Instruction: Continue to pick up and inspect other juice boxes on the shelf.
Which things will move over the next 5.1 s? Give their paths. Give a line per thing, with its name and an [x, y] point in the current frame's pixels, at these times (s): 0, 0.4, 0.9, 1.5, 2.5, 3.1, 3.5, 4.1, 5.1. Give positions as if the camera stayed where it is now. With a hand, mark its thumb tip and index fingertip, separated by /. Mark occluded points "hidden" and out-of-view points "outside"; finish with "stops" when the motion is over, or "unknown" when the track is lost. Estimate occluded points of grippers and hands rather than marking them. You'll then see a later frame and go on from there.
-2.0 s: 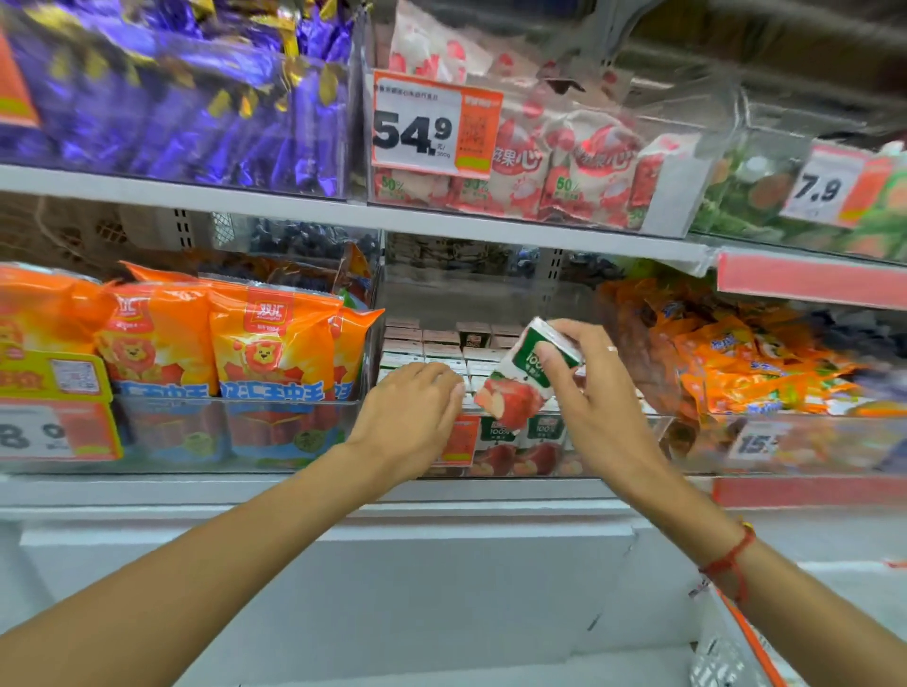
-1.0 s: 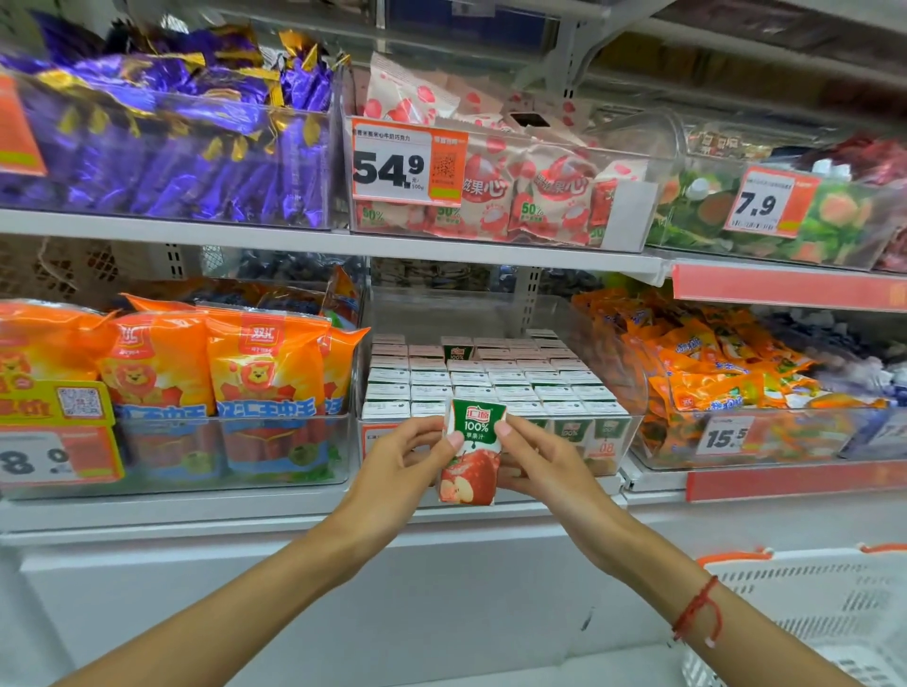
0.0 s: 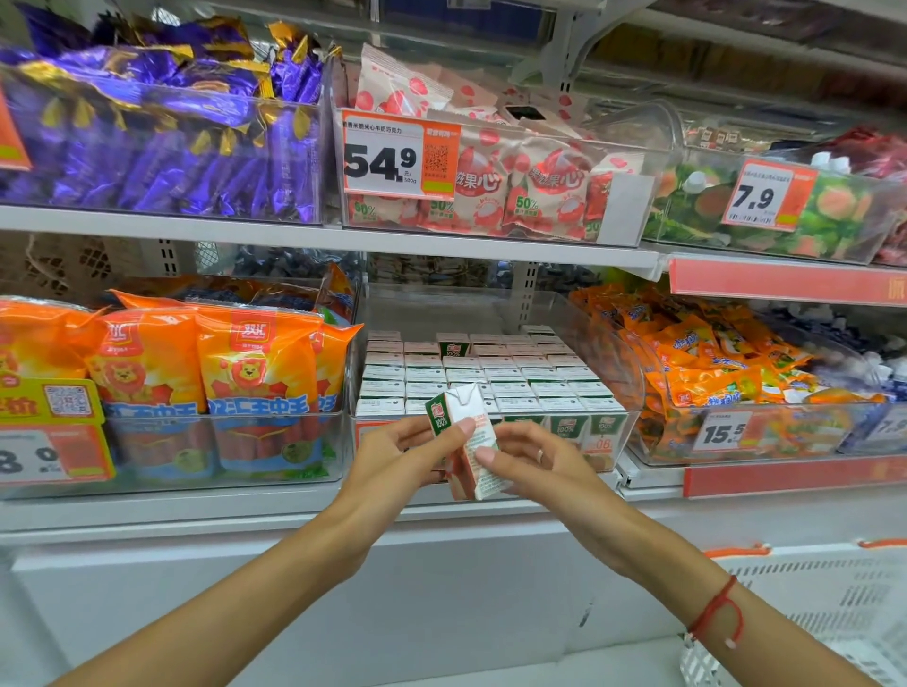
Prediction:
green and white apple juice box: [466, 443] [486, 438] [470, 430] [470, 420] [456, 437] [474, 450] [475, 408] [457, 385] [464, 333]
left hand: [469, 419]/[465, 415] [477, 424]/[473, 424] [454, 406]/[460, 397] [500, 456]/[472, 388] [447, 396]/[444, 396] [454, 415]/[459, 466] [463, 399]/[455, 374] [444, 381]/[431, 368] [462, 342]/[456, 308]
right hand: [477, 456]/[474, 431] [460, 468]/[499, 429] [489, 446]/[468, 438] [487, 465]/[478, 417] [478, 470]/[462, 416] [491, 412]/[474, 442] [507, 415]/[479, 390] [483, 412]/[477, 365] [518, 399]/[500, 388]

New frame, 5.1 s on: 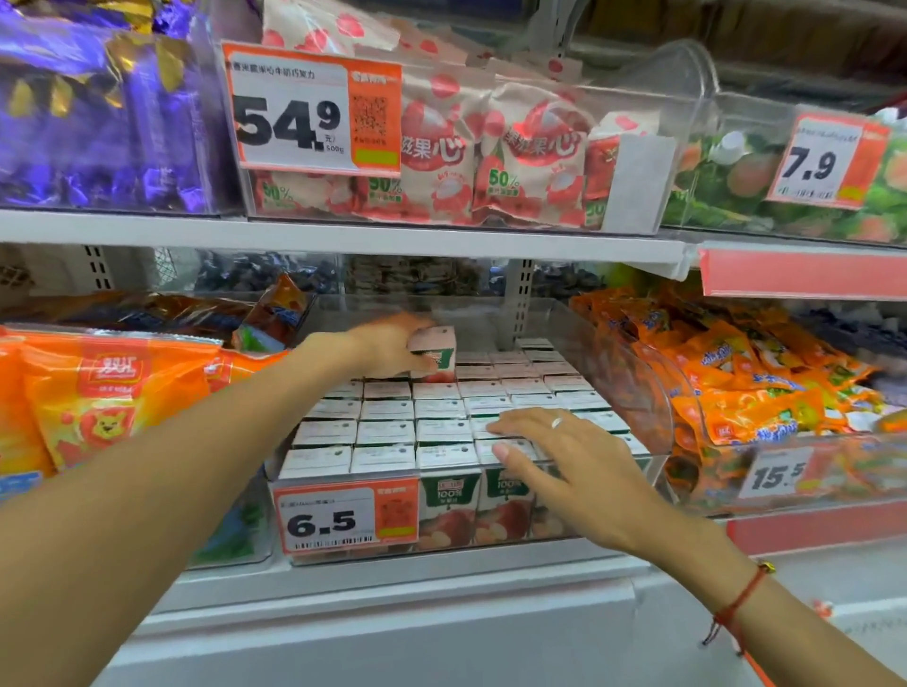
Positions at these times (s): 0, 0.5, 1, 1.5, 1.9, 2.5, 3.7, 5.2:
green and white apple juice box: [432, 354] [436, 376] [430, 386] stops
green and white apple juice box: hidden hidden [427, 357] [418, 333] [430, 358] [465, 445] [395, 517] [397, 514]
left hand: [437, 363]/[432, 321] [432, 376]/[439, 368] [438, 358]/[432, 350] [419, 296]/[408, 294] [451, 344]/[439, 311] [487, 483]/[476, 399] [382, 476]/[399, 479] [388, 487]/[403, 482]
right hand: [501, 445]/[482, 424] [497, 443]/[483, 426] [497, 443]/[485, 426] [498, 440]/[484, 426] [488, 438]/[492, 402] [472, 455]/[468, 402] [415, 555]/[418, 497] [415, 535]/[429, 492]

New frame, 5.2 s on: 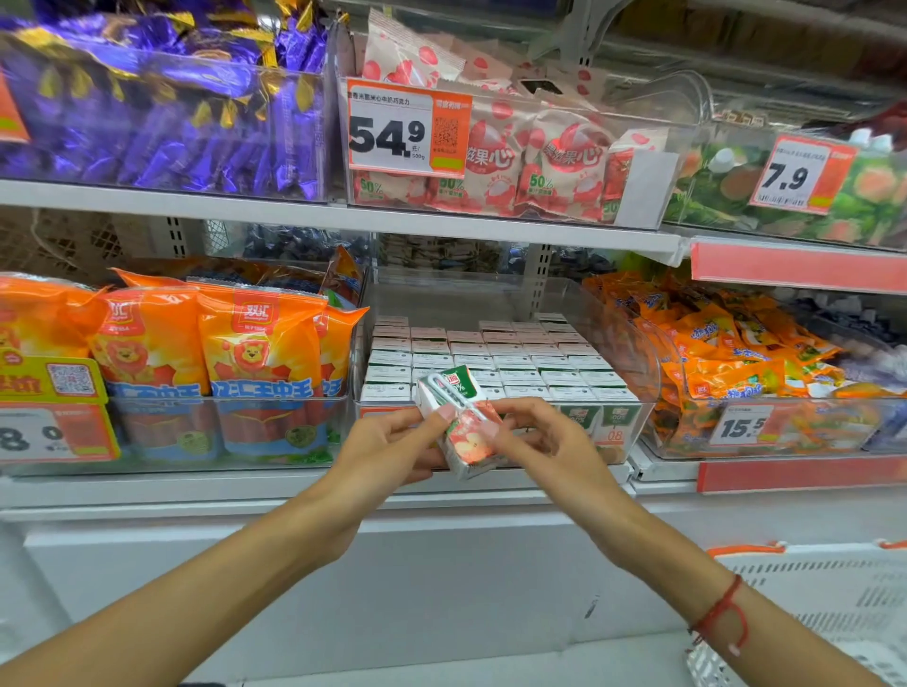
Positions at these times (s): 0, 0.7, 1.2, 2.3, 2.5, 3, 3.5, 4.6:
green and white apple juice box: [461, 419] [465, 408] [482, 424] [456, 411] [473, 430] [469, 424] [464, 399] [449, 311]
left hand: [453, 403]/[461, 402] [491, 429]/[472, 377] [476, 447]/[488, 372] [450, 382]/[450, 384] [463, 387]/[491, 445] [474, 396]/[475, 402] [469, 402]/[446, 349] [453, 328]/[432, 283]
right hand: [475, 430]/[479, 410] [454, 466]/[485, 419] [497, 415]/[492, 413] [482, 429]/[466, 383] [490, 416]/[475, 406] [491, 414]/[468, 409] [466, 453]/[490, 380] [528, 368]/[529, 346]

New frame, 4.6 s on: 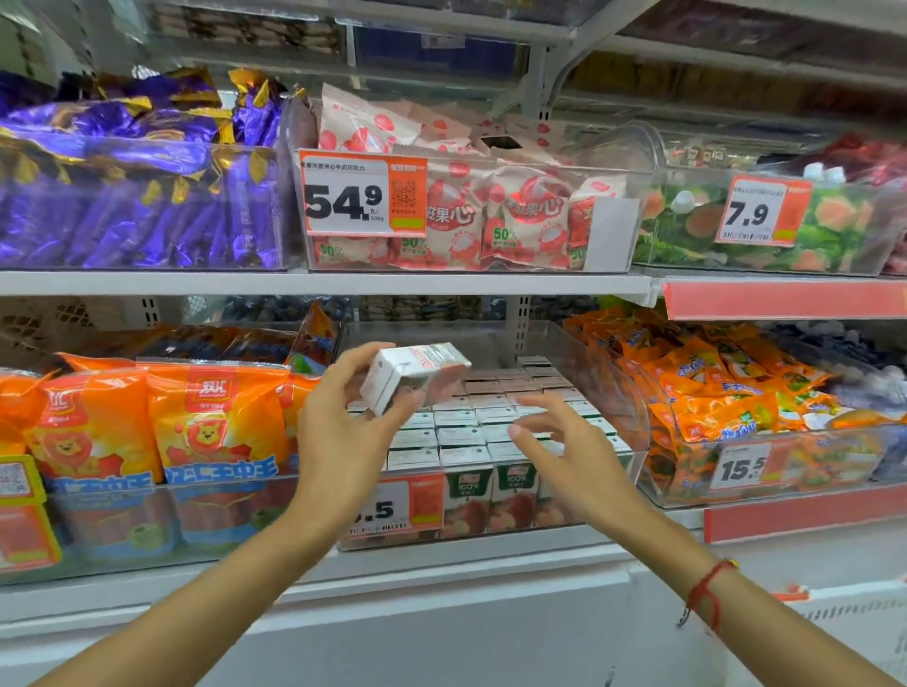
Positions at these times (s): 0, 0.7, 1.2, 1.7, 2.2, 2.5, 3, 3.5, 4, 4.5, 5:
green and white apple juice box: [414, 377] [431, 361] [448, 371] [447, 377] stops
green and white apple juice box: [514, 489] [514, 489] [514, 489] [514, 489] [514, 489] [514, 489] [514, 489] [514, 489] [517, 442] [494, 452] [492, 563]
left hand: [423, 391]/[398, 346] [425, 366]/[425, 332] [448, 378]/[452, 354] [440, 377]/[452, 366] [513, 448]/[515, 449] [509, 460]/[503, 445] [511, 435]/[490, 442] [514, 462]/[499, 453] [521, 404]/[504, 389] [451, 390]/[457, 384] [477, 514]/[479, 507]
right hand: [509, 425]/[509, 399] [525, 455]/[505, 420] [515, 451]/[505, 423] [527, 455]/[516, 427] [539, 458]/[524, 435] [570, 478]/[556, 444] [562, 488]/[556, 441] [571, 489]/[562, 439] [574, 500]/[564, 444] [543, 464]/[505, 434] [497, 507]/[480, 529]

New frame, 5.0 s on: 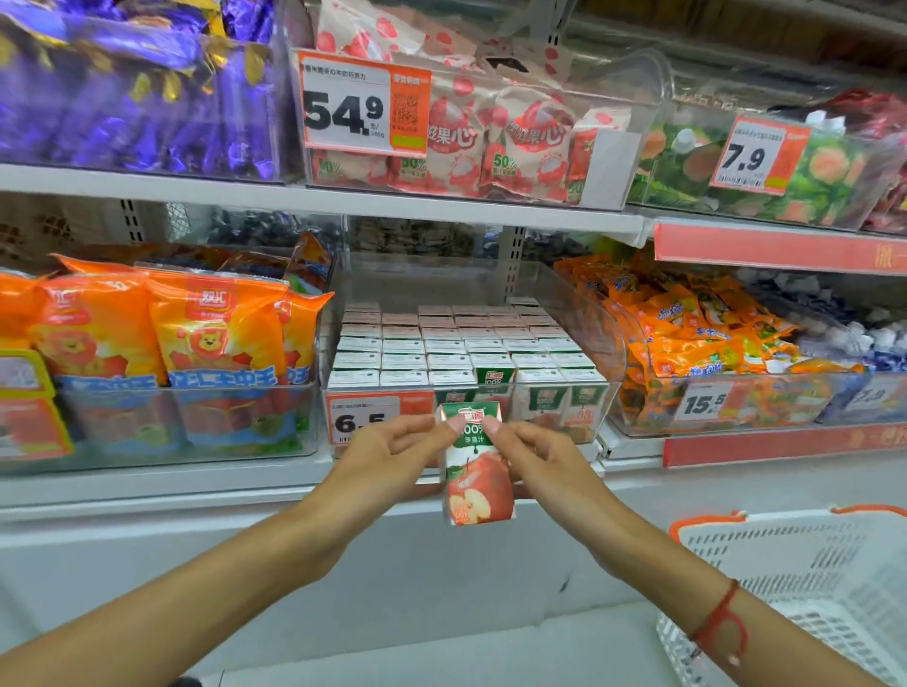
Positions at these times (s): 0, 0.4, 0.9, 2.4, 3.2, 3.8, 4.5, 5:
green and white apple juice box: [475, 463] [470, 447] [456, 440] [450, 430] [452, 404] [453, 416] [444, 430] [448, 430]
left hand: [464, 418]/[465, 418] [454, 435]/[464, 417] [450, 426]/[454, 408] [430, 402]/[442, 398] [458, 446]/[450, 357] [477, 450]/[450, 389] [439, 412]/[439, 397] [440, 412]/[439, 395]
right hand: [482, 415]/[465, 436] [479, 439]/[459, 440] [458, 465]/[469, 434] [461, 445]/[449, 430] [475, 430]/[461, 408] [465, 436]/[461, 406] [472, 431]/[457, 387] [470, 436]/[450, 400]

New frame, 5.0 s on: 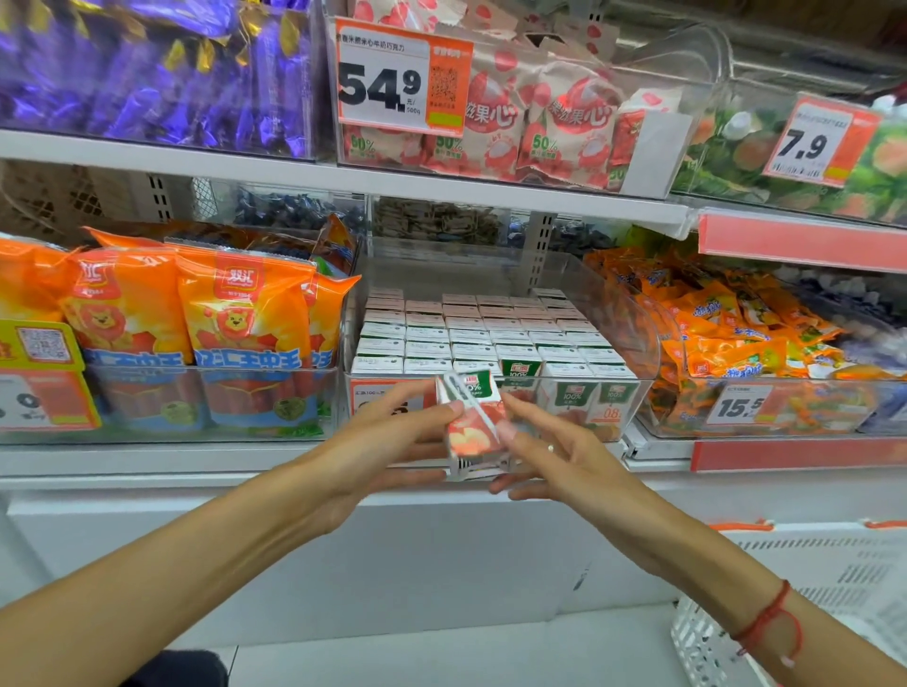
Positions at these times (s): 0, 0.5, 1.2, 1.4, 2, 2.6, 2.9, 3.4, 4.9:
green and white apple juice box: [475, 422] [487, 390] [459, 378] [479, 390] [513, 324] [529, 356] [524, 392] [523, 406] hidden
green and white apple juice box: [520, 371] [520, 371] [520, 371] [520, 371] [520, 371] [520, 371] [520, 371] [520, 371] [481, 411]
left hand: [467, 403]/[466, 386] [467, 345]/[482, 353] [449, 371]/[455, 375] [488, 421]/[480, 356] [518, 338]/[500, 291] [539, 357]/[536, 325] [540, 371]/[533, 343] [520, 347]/[518, 343] [464, 352]/[470, 348]
right hand: [500, 429]/[478, 391] [480, 438]/[499, 375] [503, 394]/[494, 350] [493, 421]/[511, 353] [553, 392]/[570, 345] [559, 420]/[561, 370] [560, 419]/[561, 364] [560, 417]/[562, 362] [525, 389]/[496, 373]

